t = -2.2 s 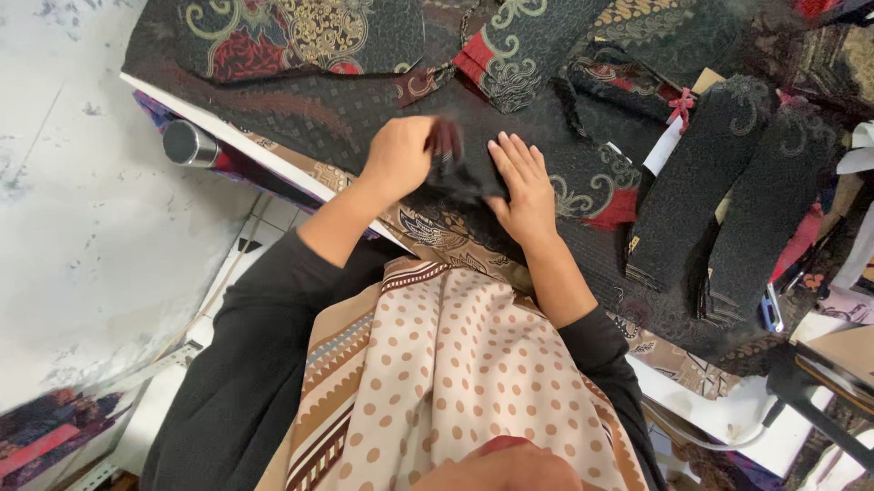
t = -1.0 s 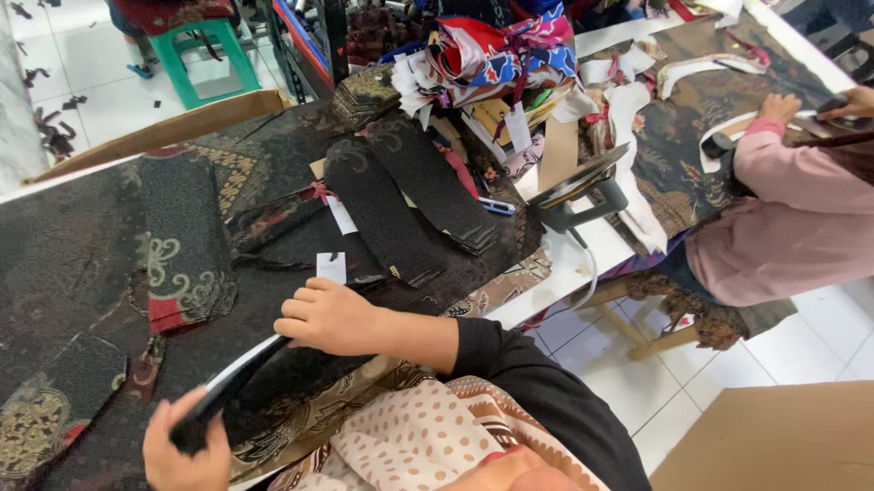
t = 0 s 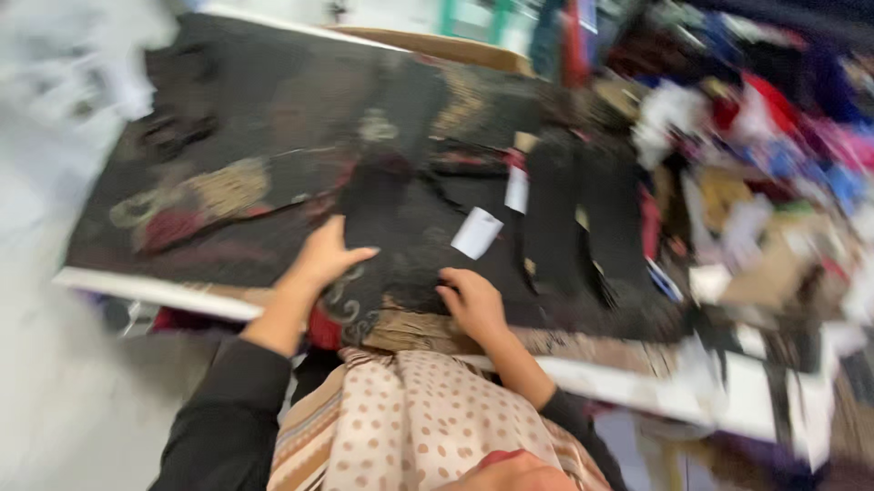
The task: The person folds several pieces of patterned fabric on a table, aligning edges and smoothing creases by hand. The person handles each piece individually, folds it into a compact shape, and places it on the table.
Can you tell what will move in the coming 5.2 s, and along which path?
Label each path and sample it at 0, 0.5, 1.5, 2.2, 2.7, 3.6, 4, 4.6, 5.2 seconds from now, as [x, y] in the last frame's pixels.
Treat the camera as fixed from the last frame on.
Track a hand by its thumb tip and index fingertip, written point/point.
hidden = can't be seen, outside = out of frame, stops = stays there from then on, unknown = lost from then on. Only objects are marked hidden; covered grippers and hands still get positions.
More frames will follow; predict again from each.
black patterned fabric stack with red corner: [369, 232] [357, 233] [382, 200] [380, 186] [373, 182] [417, 103] [304, 59] [385, 120] [393, 127]
left hand: [377, 249]/[353, 214] [357, 249]/[336, 227] [360, 248]/[333, 227] [365, 249]/[338, 236] [359, 245]/[338, 230] [416, 121]/[397, 91] [349, 67]/[368, 68] [397, 99]/[423, 101] [446, 93]/[431, 94]
right hand: [441, 290]/[445, 273] [435, 299]/[434, 290] [568, 342]/[576, 323] [529, 274]/[540, 238] [560, 258]/[565, 247] [538, 267]/[562, 246] [536, 270]/[558, 248] stops

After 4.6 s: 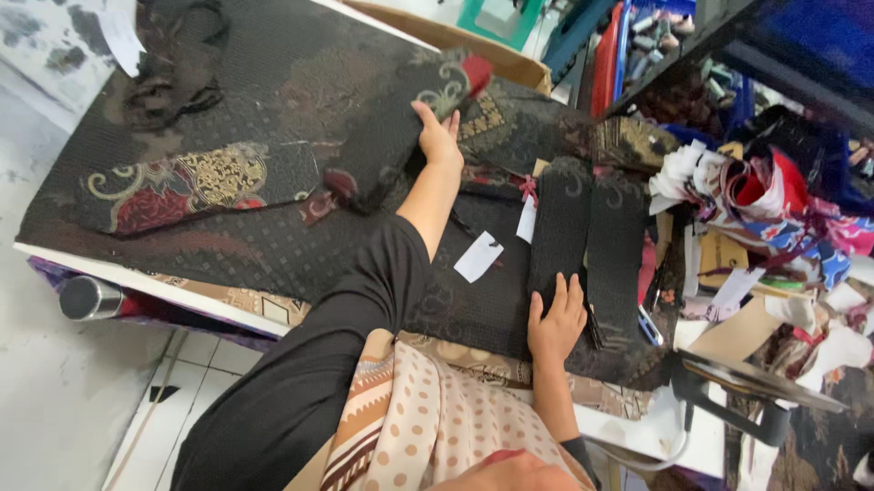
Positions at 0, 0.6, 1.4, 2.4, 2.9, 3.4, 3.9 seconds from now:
black patterned fabric stack with red corner: [400, 130] [411, 141] stops
black fabric stack with gray swirl: [560, 245] [560, 245] [559, 234] [509, 275] [498, 278] [512, 291] [502, 295]
left hand: [410, 103]/[434, 105] [464, 104]/[444, 100] [553, 268]/[546, 263] [486, 277]/[492, 264] [466, 267]/[474, 273] [502, 282]/[500, 283] [487, 273]/[490, 278]
right hand: [536, 297]/[560, 279] [535, 294]/[562, 274] [537, 296]/[563, 270] [484, 320]/[505, 289] [481, 321]/[501, 290] [479, 320]/[522, 286] [484, 314]/[507, 285]

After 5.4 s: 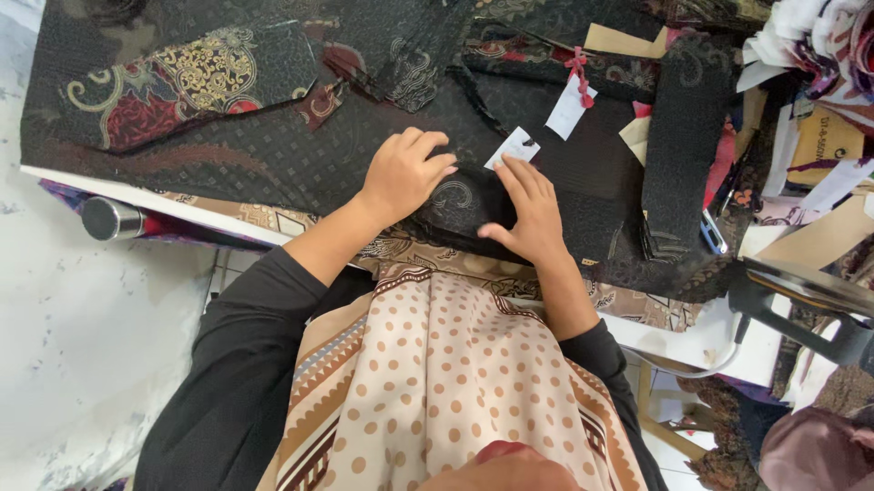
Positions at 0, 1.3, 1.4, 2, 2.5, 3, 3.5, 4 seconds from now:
left hand: [450, 175]/[440, 170] [473, 150]/[476, 159] [457, 164]/[453, 157] [453, 178]/[440, 171] [460, 172]/[445, 163] [472, 147]/[446, 171] [443, 181]/[449, 148] [437, 193]/[426, 172]
right hand: [471, 235]/[497, 164] [491, 223]/[498, 172] [503, 213]/[503, 176] [501, 213]/[502, 177] [500, 212]/[500, 179] [479, 244]/[485, 183] [506, 211]/[498, 191] [501, 214]/[487, 195]

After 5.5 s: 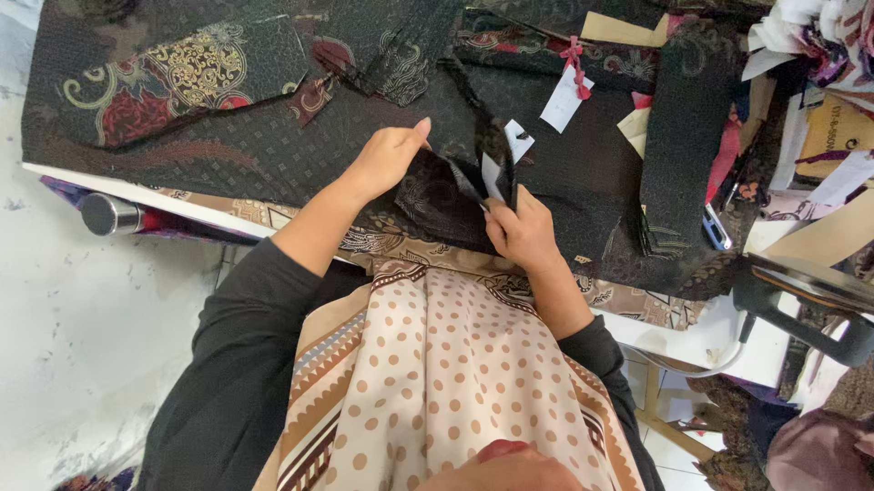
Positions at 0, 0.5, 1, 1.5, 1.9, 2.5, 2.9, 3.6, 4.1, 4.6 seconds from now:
left hand: [432, 130]/[421, 149] [452, 154]/[437, 142] [454, 136]/[424, 155] [445, 185]/[427, 191] [442, 183]/[446, 190] [532, 436]/[524, 404] [487, 177]/[476, 155] [437, 179]/[436, 149] [454, 158]/[432, 154] [430, 188]/[422, 158]
right hand: [489, 215]/[490, 205] [487, 216]/[484, 188] [472, 226]/[481, 197] [499, 206]/[502, 202] [515, 199]/[510, 179] [504, 205]/[512, 191] [510, 205]/[502, 188] [472, 229]/[476, 205] [478, 220]/[480, 208] [484, 215]/[480, 191]

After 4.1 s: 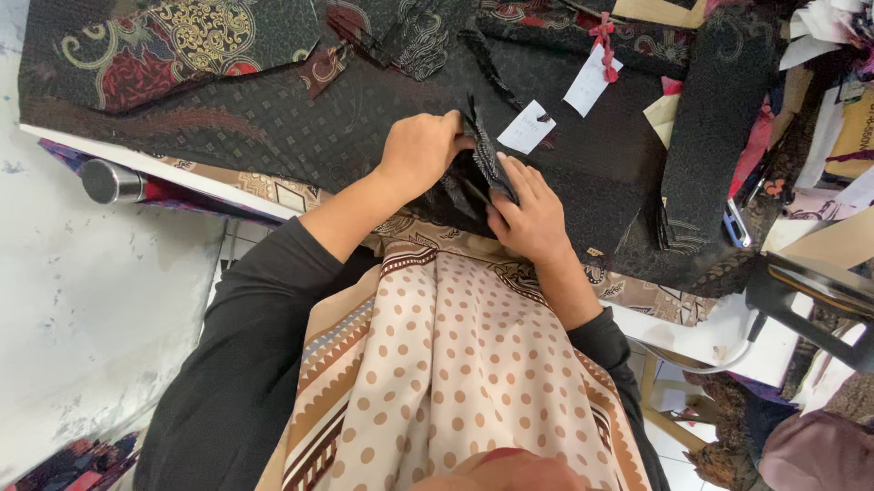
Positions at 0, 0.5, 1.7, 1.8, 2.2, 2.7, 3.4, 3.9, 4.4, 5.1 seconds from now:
left hand: [474, 137]/[450, 132] [447, 169]/[440, 135] [462, 147]/[468, 116] [470, 139]/[476, 111] [439, 199]/[446, 175] [460, 173]/[469, 157] [429, 200]/[442, 192] [480, 182]/[469, 164] [441, 202]/[448, 194] [459, 196]/[466, 181]
right hand: [495, 205]/[498, 192] [501, 200]/[499, 175] [486, 217]/[501, 181] [492, 205]/[501, 181] [520, 195]/[507, 173] [495, 201]/[499, 183] [514, 184]/[507, 163] [485, 206]/[497, 184] [517, 184]/[522, 172] [510, 185]/[512, 171]

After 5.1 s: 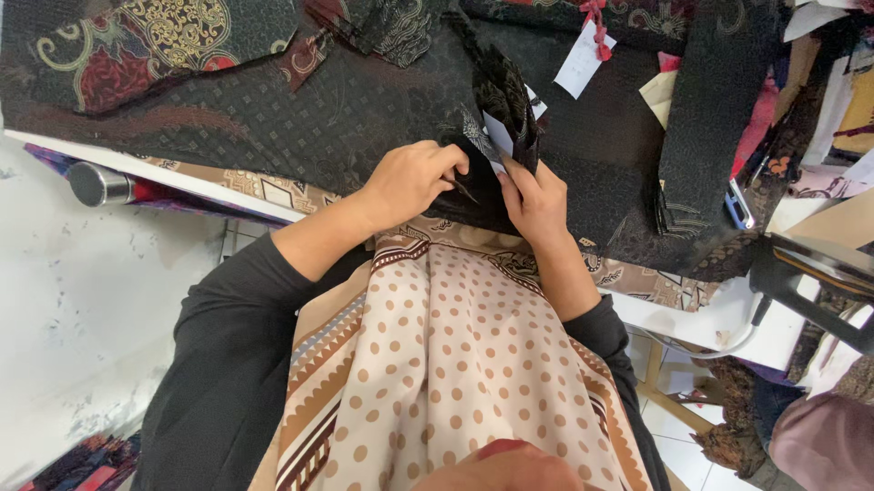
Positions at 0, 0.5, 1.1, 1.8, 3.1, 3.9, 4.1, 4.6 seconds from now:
left hand: [450, 186]/[457, 171] [478, 166]/[461, 154] [431, 194]/[445, 183] [470, 169]/[462, 154] [437, 201]/[448, 183] [444, 182]/[433, 162] [451, 171]/[439, 155] [452, 132]/[442, 131]
right hand: [503, 173]/[504, 158] [484, 193]/[496, 177] [509, 175]/[502, 159] [491, 183]/[496, 175] [512, 174]/[515, 153] [519, 177]/[508, 157] [512, 174]/[497, 161] [493, 193]/[495, 173]

